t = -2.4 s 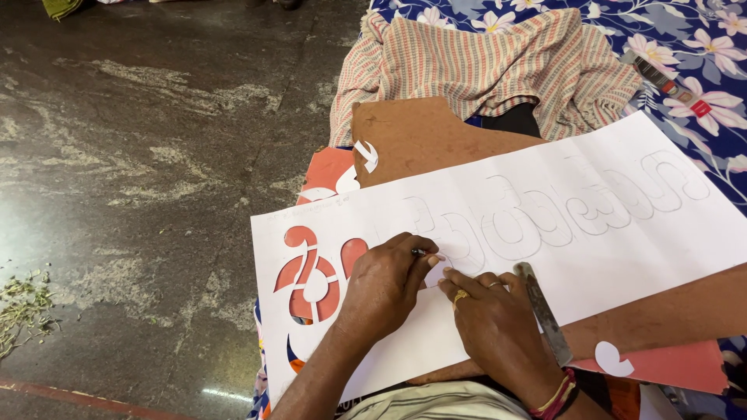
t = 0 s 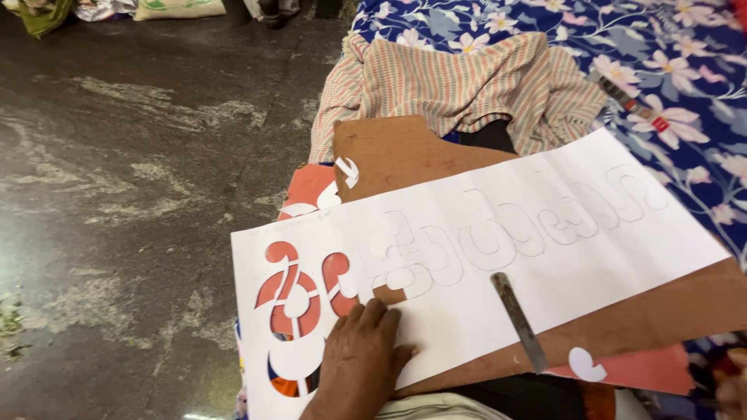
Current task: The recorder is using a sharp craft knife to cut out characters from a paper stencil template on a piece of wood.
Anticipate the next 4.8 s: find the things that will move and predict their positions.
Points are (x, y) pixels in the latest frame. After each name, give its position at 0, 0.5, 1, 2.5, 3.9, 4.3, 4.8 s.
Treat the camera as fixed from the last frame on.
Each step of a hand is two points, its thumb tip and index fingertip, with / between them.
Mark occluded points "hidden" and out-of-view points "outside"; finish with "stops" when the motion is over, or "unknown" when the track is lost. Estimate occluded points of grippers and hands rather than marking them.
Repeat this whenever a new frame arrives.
white paper stencil sheet: (467, 262) (452, 270) (460, 266) (475, 272) (484, 284) (491, 280) (479, 278)
metal craft knife blade: (518, 322) (518, 322) (518, 322) (510, 349) (620, 345) (637, 345) (633, 346)
rounded white paper cutout: hidden hidden (500, 397) (494, 381) stops
narrow curved white paper scrap: (343, 166) (343, 166) (343, 166) (343, 166) (343, 166) (343, 166) (294, 197)
left hand: (415, 350)/(399, 320) (395, 355)/(396, 337) (453, 367)/(464, 355) (276, 291)/(273, 270) (296, 240)/(283, 221) (347, 217)/(343, 199) (352, 242)/(325, 205)

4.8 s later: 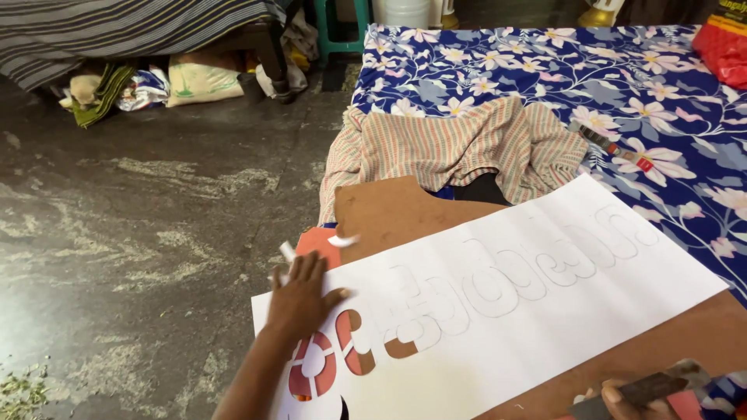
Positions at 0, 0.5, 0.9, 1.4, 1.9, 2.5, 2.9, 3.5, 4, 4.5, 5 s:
white paper stencil sheet: (481, 321) (486, 319) (478, 316) (472, 306) (477, 307) (469, 317) stops
metal craft knife blade: (642, 391) (621, 396) (585, 395) (587, 405) (483, 335) (426, 312) (423, 310) (410, 317) (403, 319) (395, 324) (398, 328)
left hand: (350, 288)/(324, 252) (310, 294)/(294, 283) (314, 283)/(295, 280) (321, 270)/(340, 255) (321, 276)/(344, 253) (319, 275)/(338, 257) (354, 299)/(358, 277) (409, 383)/(390, 319) stops
right hand: (614, 398)/(613, 387) (596, 397)/(594, 375) (551, 406)/(550, 380) (551, 412)/(553, 387) (466, 341)/(453, 330) (429, 327)/(424, 321) (430, 324)/(430, 315) (421, 329)/(423, 319) (417, 329)/(418, 316) (413, 332)/(415, 328) (417, 342)/(419, 338)

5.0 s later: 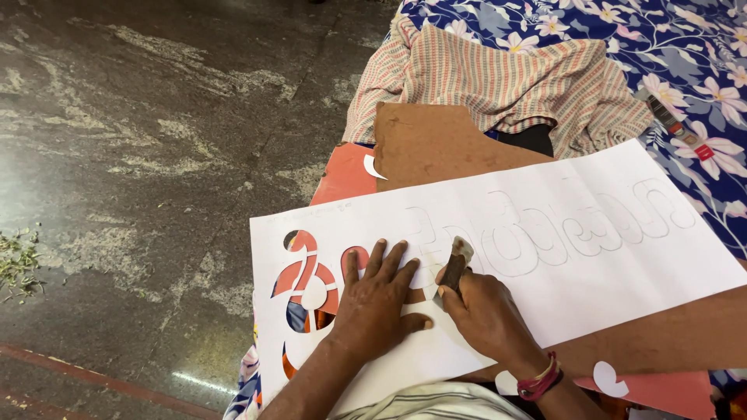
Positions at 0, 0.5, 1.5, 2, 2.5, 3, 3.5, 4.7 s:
metal craft knife blade: (453, 271) (516, 269) (483, 252) (455, 249) (501, 213) (476, 233) (447, 240) (429, 240)
left hand: (430, 327)/(412, 262) (428, 322)/(410, 257) (410, 281)/(404, 226) (414, 289)/(407, 227) (412, 288)/(408, 230) (398, 279)/(411, 235) stops
right hand: (442, 290)/(443, 285) (490, 274)/(480, 265) (465, 259)/(456, 260) (442, 263)/(434, 262) (477, 226)/(465, 227) (460, 247)/(449, 245) (436, 254)/(429, 254) (424, 257)/(443, 258)

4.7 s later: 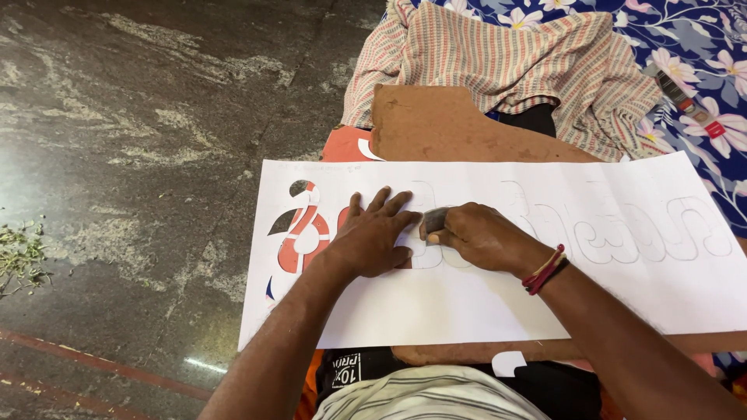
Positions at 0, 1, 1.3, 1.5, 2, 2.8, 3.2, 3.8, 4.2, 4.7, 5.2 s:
metal craft knife blade: (435, 223) (454, 224) (498, 207) (487, 218) (484, 215) (453, 216) (448, 213) (450, 222) (455, 224) (459, 225) (480, 216)
left hand: (406, 260)/(417, 217) (406, 259)/(419, 216) (409, 257)/(419, 213) (409, 259)/(418, 215) (417, 260)/(419, 214) (422, 274)/(419, 214) (420, 274)/(417, 214) unknown
right hand: (431, 240)/(449, 241) (451, 241)/(450, 237) (471, 225)/(461, 217) (463, 232)/(455, 225) (466, 231)/(460, 224) (450, 231)/(445, 222) (445, 233)/(443, 227) (449, 238)/(455, 235) (453, 240)/(461, 239) (458, 240)/(469, 242) (466, 243)/(462, 242)

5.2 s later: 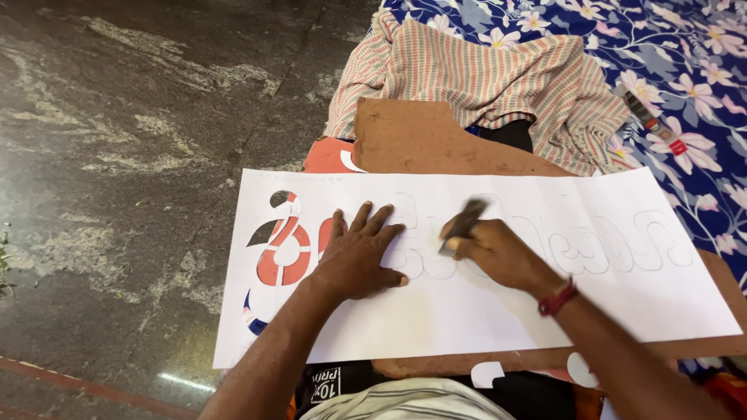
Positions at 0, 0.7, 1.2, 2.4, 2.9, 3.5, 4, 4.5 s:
white paper stencil sheet: (467, 261) (469, 264) (469, 263) (459, 264) (469, 286) (464, 287) stops
metal craft knife blade: (463, 226) (472, 233) (462, 236) (730, 252) (612, 253) (445, 254) (439, 250) (435, 251)
left hand: (405, 286)/(401, 226) (423, 309)/(417, 241) (423, 309)/(415, 241) (418, 310)/(409, 242) (401, 323)/(401, 254) (406, 328)/(388, 264) stops
right hand: (450, 253)/(446, 252) (456, 251)/(454, 245) (453, 254)/(451, 252) (701, 256)/(693, 258) (655, 315)/(646, 310) (427, 266)/(427, 258) (422, 266)/(424, 256) (421, 268)/(423, 265)

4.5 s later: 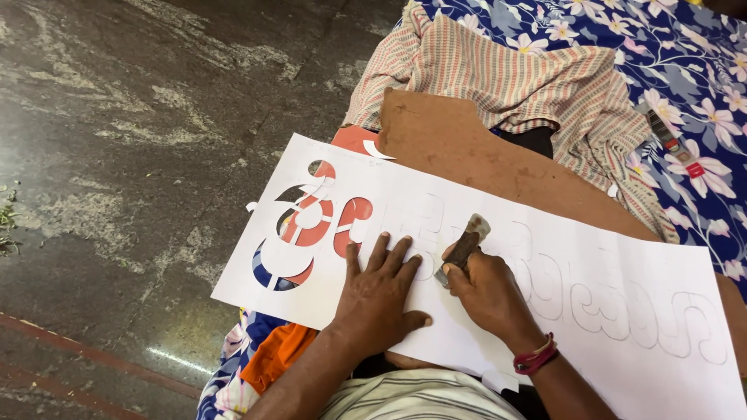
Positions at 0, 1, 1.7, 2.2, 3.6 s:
metal craft knife blade: (462, 251) (455, 254) (457, 257) (458, 263) (462, 272)
right hand: (446, 266)/(447, 264) (451, 274)/(474, 286) (452, 277)/(473, 281) (457, 280)/(476, 284) (459, 286)/(453, 281)

